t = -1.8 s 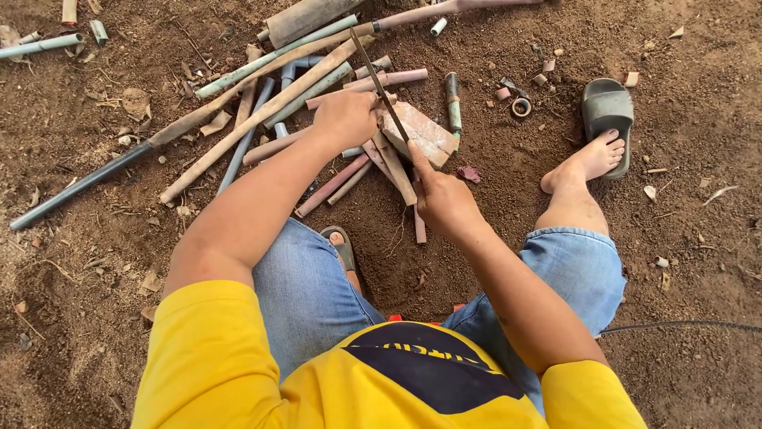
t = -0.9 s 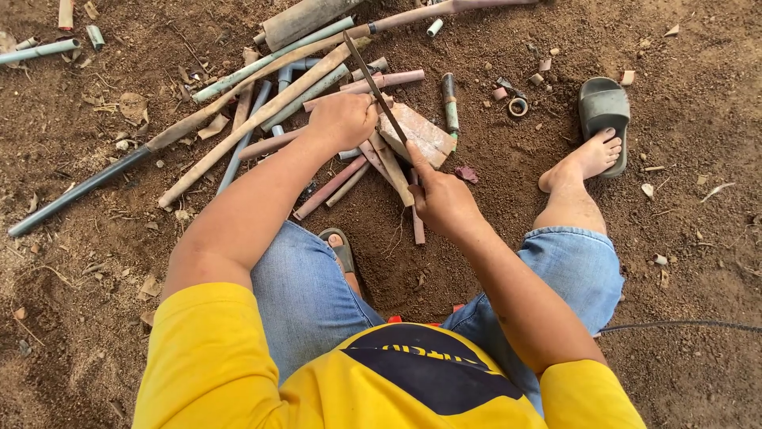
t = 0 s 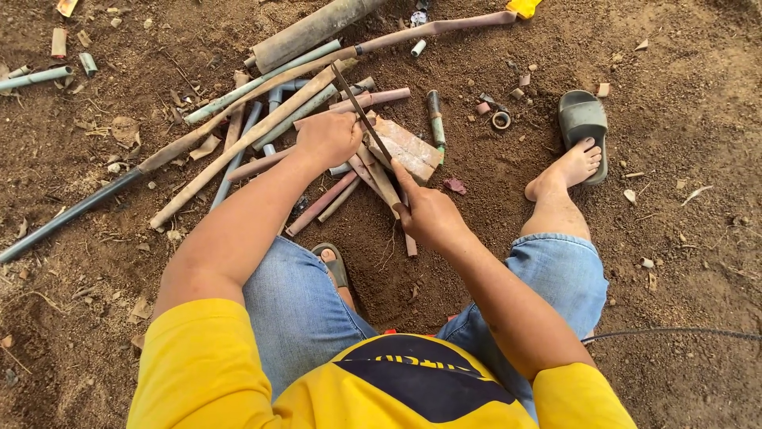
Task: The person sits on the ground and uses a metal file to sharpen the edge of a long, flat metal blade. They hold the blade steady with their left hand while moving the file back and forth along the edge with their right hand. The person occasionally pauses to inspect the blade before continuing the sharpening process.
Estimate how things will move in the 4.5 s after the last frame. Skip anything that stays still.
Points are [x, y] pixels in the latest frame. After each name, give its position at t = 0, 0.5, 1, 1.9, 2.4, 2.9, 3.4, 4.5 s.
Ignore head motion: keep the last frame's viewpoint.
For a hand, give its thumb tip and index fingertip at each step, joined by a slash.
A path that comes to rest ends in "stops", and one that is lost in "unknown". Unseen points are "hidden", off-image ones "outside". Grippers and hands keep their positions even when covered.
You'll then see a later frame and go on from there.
dusty pinkish-brown pipe with gray end: [298, 151] [297, 151] [298, 150] [310, 153] stops

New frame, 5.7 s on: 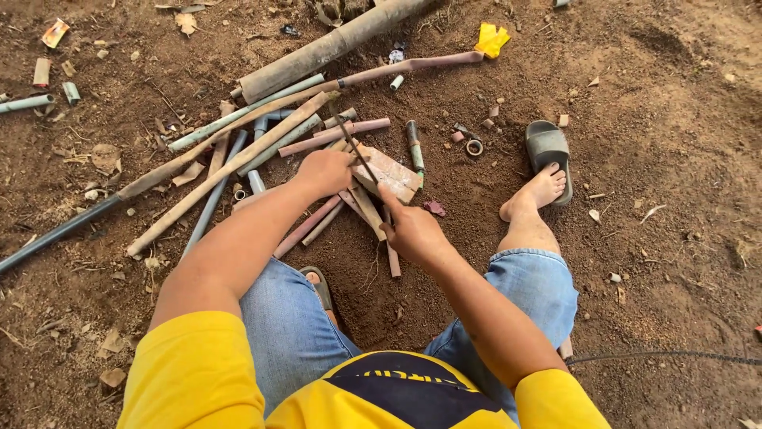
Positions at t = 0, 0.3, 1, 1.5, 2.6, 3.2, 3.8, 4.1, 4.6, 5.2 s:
left hand: [350, 168]/[348, 168] [337, 163]/[333, 160] [347, 162]/[338, 161] [349, 168]/[343, 167] [345, 156]/[339, 165] [349, 154]/[339, 158] [344, 155]/[337, 156] [356, 160]/[343, 162] stops
right hand: [382, 228]/[382, 189] [382, 232]/[380, 189] [382, 234]/[380, 190] [382, 228]/[381, 187] [385, 231]/[383, 185] [390, 223]/[391, 183] [391, 219]/[382, 184] [394, 216]/[385, 180] [399, 222]/[387, 188] [403, 219]/[392, 186]

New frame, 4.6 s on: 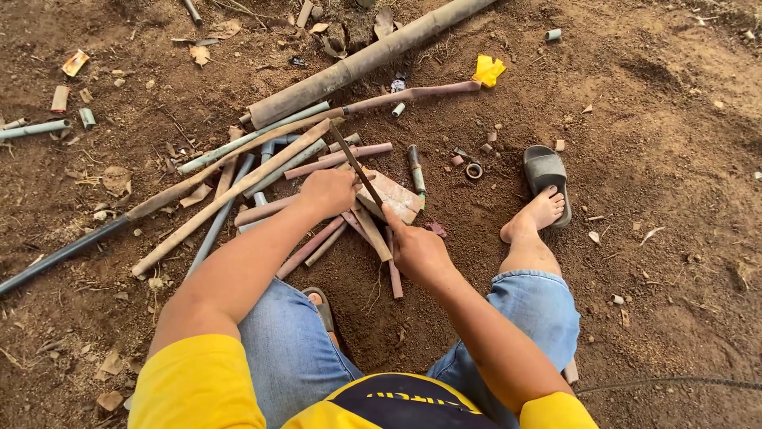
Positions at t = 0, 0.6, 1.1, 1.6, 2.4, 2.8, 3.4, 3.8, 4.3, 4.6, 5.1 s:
left hand: [357, 189]/[347, 188] [348, 181]/[342, 188] [346, 165]/[336, 181] [345, 170]/[334, 178] [339, 174]/[327, 182] [340, 183]/[328, 187] [354, 184]/[341, 192] [345, 186]/[335, 182] [345, 183]/[331, 185] [348, 185]/[339, 186] [341, 176]/[332, 180]

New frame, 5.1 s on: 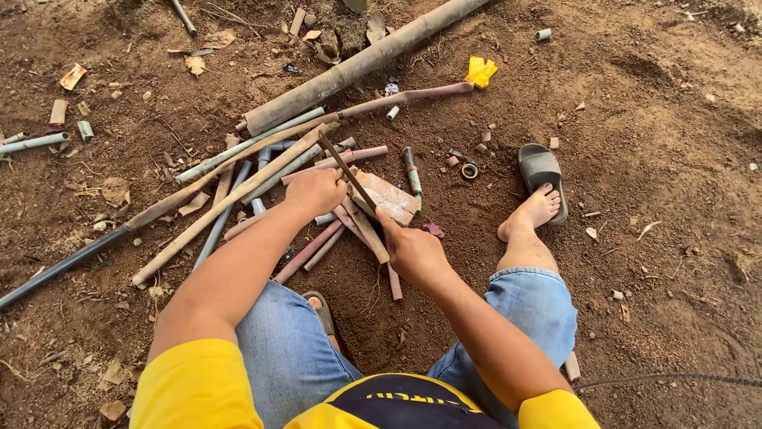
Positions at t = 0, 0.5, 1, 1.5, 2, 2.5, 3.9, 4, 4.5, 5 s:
long flat metal blade with black handle: [355, 184] [354, 185] [359, 185] [364, 180] [362, 183] [392, 173] [494, 191] [492, 193] [506, 189] [604, 140]
dusty pinkish-brown pipe with gray end: [288, 205] [285, 202] [292, 206] [303, 209] [301, 205] [311, 196] [341, 193] [338, 194] [340, 202] [338, 210]
left hand: [338, 182]/[329, 187] [336, 178]/[325, 184] [343, 183]/[337, 197] [360, 193]/[351, 197] [356, 188]/[341, 191] [353, 184]/[340, 185] [399, 188]/[390, 186] [399, 188]/[390, 186] stops
right hand: [392, 242]/[379, 214] [394, 241]/[379, 210] [395, 240]/[380, 211] [401, 239]/[386, 207] [398, 241]/[385, 212] [417, 230]/[419, 192] [495, 264]/[511, 232] [491, 265]/[508, 233] [499, 262]/[511, 233] [567, 225]/[544, 235]

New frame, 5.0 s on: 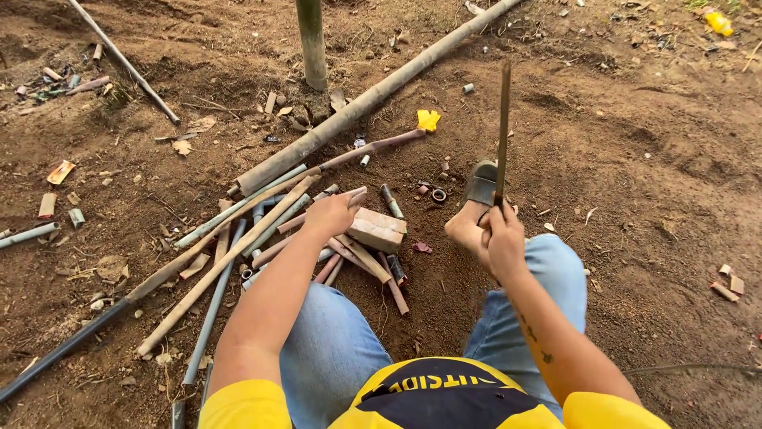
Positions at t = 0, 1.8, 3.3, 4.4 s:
long flat metal blade with black handle: [502, 141] hidden [367, 195] [373, 197]
dusty pinkish-brown pipe with gray end: [311, 231] [293, 191] [325, 243] [325, 251]
left hand: [359, 208]/[352, 210] [316, 159]/[321, 153] [360, 211]/[356, 219] [368, 214]/[368, 219]
right hand: [493, 207]/[479, 218] [370, 130]/[352, 118] [412, 236]/[393, 216] [425, 246]/[408, 220]

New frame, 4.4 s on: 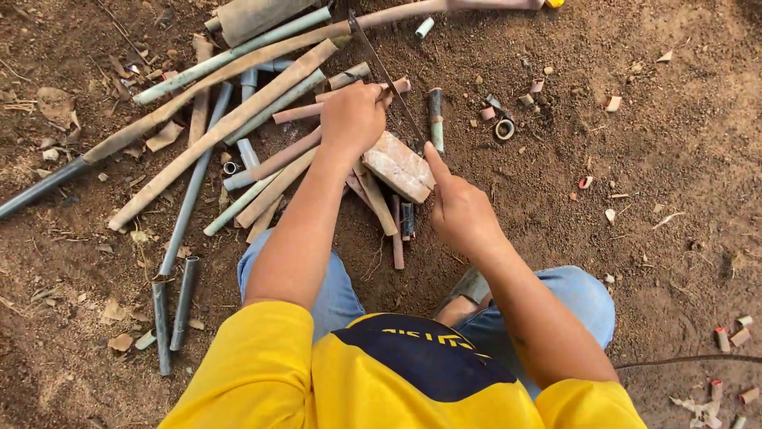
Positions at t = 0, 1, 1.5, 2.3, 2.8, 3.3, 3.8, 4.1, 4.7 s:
long flat metal blade with black handle: [394, 92] [390, 83] [387, 79] [380, 73] [393, 71] [388, 72] [384, 71] [386, 66] [396, 67]
dusty pinkish-brown pipe with gray end: [311, 141] [307, 125] [303, 134] [296, 135] [316, 133] [314, 133] [302, 120] [301, 124] [313, 121]
left hand: [380, 100]/[379, 103] [374, 82]/[364, 99] [378, 97]/[373, 101] [367, 80]/[358, 83] [387, 97]/[379, 100] [384, 92]/[370, 94] [368, 78]/[359, 80] [376, 83]/[368, 88] [385, 87]/[376, 90]
right hand: [442, 194]/[433, 145] [439, 182]/[430, 132] [424, 178]/[418, 126] [419, 175]/[414, 121] [424, 168]/[421, 116] [415, 171]/[415, 117] [416, 170]/[414, 116] [416, 166]/[416, 109] [422, 165]/[423, 109]

